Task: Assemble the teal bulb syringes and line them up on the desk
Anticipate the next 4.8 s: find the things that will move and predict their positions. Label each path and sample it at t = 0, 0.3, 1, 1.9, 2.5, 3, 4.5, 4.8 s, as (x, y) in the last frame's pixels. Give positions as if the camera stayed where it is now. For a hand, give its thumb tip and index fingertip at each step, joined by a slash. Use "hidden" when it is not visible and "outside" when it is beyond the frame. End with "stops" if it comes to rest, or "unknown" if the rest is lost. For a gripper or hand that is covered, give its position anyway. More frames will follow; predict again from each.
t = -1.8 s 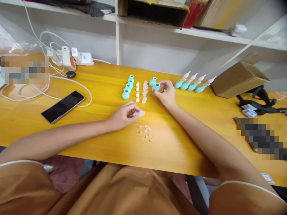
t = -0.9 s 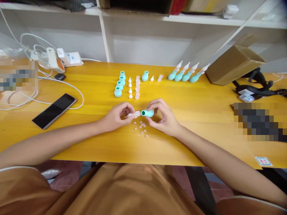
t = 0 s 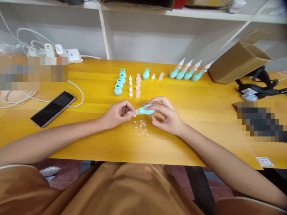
teal bulb: (147, 110) (147, 111) (147, 113) (145, 115) (146, 114) (142, 115) (216, 72) (207, 75)
white nozzle with clear connector: (134, 112) (134, 113) (134, 113) (133, 115) (133, 114) (131, 114) (227, 63) (213, 66)
left hand: (136, 115)/(133, 113) (137, 115)/(132, 113) (134, 116)/(133, 115) (132, 118)/(132, 118) (133, 117)/(133, 116) (132, 117)/(135, 115) (123, 102)/(127, 111) (125, 102)/(128, 112)
right hand: (150, 117)/(145, 110) (151, 116)/(149, 110) (150, 120)/(148, 112) (148, 122)/(146, 112) (148, 120)/(147, 111) (148, 119)/(147, 110) (209, 75)/(203, 77) (202, 80)/(202, 78)

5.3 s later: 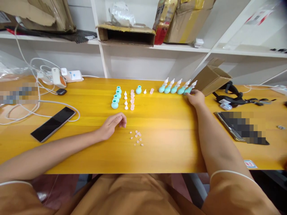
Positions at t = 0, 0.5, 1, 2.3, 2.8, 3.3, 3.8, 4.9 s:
white nozzle tip: (145, 92) (145, 92) (145, 92) (140, 98) (139, 117) (141, 117) (136, 118) (131, 121)
small clear ring: hidden hidden hidden (133, 133) (132, 129) (130, 126) (128, 122) hidden
left hand: (123, 116)/(125, 124) (123, 116)/(125, 125) (123, 117)/(126, 125) (131, 133)/(134, 135) (129, 130)/(128, 130) (127, 119)/(124, 118) (130, 123)/(126, 121) (131, 127)/(128, 126)
right hand: (185, 94)/(188, 94) (198, 84)/(194, 87) (189, 72)/(183, 72) (144, 99)/(139, 97) (143, 120)/(138, 115) (143, 119)/(139, 115) (141, 124)/(135, 115) (137, 133)/(129, 118)

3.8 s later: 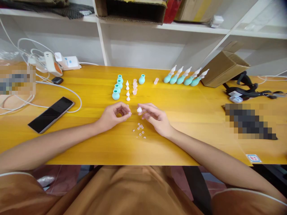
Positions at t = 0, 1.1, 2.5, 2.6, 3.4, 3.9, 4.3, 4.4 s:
white nozzle tip: (139, 110) (134, 113) (134, 116) (134, 117) (134, 125) stops
left hand: (132, 115)/(128, 112) (132, 120)/(130, 118) (133, 118)/(131, 116) (134, 120)/(132, 117) (133, 129)/(130, 124) (134, 129)/(130, 125) (134, 131)/(132, 123) (134, 131)/(134, 123)
right hand: (144, 116)/(137, 106) (139, 126)/(131, 110) (140, 120)/(137, 117) (140, 120)/(137, 118) (137, 126)/(138, 126) stops

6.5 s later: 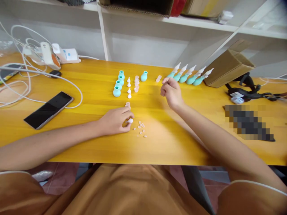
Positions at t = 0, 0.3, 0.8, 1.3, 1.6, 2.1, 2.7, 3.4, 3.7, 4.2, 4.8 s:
translucent pink connector: (158, 79) (159, 79) (141, 95) (130, 119) (128, 120) (131, 116) (135, 115) (136, 117) stops
left hand: (128, 123)/(132, 120) (129, 123)/(132, 120) (133, 121)/(134, 113) (134, 123)/(130, 120) (134, 124)/(132, 121) (133, 120)/(135, 116) (134, 120)/(135, 113) (136, 123)/(135, 115) stops
right hand: (161, 87)/(163, 85) (156, 78)/(158, 72) (142, 92)/(144, 92) (128, 123)/(134, 116) (126, 124)/(134, 117) (144, 126)/(141, 124) (142, 124)/(143, 123) (140, 119)/(139, 119) (140, 118)/(140, 119) (139, 118)/(140, 119) (141, 116)/(140, 119)

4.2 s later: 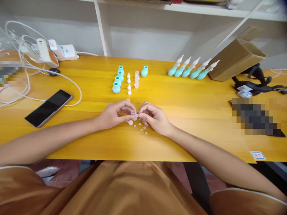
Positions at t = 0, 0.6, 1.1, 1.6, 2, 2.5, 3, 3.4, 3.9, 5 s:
white nozzle tip: (130, 122) (130, 122) (130, 122) (130, 122) (130, 122) (130, 122) (132, 114) (133, 115) (133, 118) (135, 119)
translucent pink connector: (134, 113) (134, 114) (134, 113) (135, 116) (135, 118) (142, 113) (141, 115) (141, 115) (142, 117) (141, 118)
left hand: (135, 119)/(134, 111) (136, 119)/(133, 112) (135, 118)/(133, 108) (135, 123)/(130, 115) (136, 125)/(131, 117) (129, 124)/(134, 120) (131, 117)/(134, 114) (132, 118)/(132, 115) (134, 120)/(131, 120) (133, 121)/(131, 123)
right hand: (138, 115)/(140, 116) (140, 113)/(140, 116) (144, 112)/(143, 111) (134, 126)/(137, 113) (133, 124)/(135, 118) (141, 117)/(141, 112) (140, 119)/(142, 116) (140, 120)/(143, 116) (140, 123)/(143, 118) (140, 124)/(142, 120)

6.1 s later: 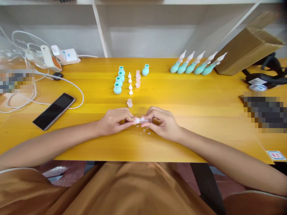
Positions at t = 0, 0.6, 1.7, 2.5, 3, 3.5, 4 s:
white nozzle tip: (136, 121) (136, 120) (129, 108) (128, 108) (132, 109) (134, 116) (133, 114)
translucent pink connector: (143, 120) (143, 120) (137, 107) (136, 106) (139, 108) (140, 113) (139, 110)
teal bulb: (145, 70) (145, 70) (145, 70) (154, 82) (151, 108) (151, 113) (149, 108)
left hand: (134, 125)/(132, 125) (134, 124)/(134, 123) (131, 111)/(128, 107) (132, 110)/(128, 107) (134, 114)/(130, 109) (137, 121)/(131, 116) (136, 119)/(130, 113)
right hand: (141, 126)/(146, 123) (142, 127)/(145, 122) (148, 71)/(150, 65) (152, 77)/(159, 81) (157, 112)/(155, 104) (154, 106)/(151, 108) (162, 97)/(150, 103)

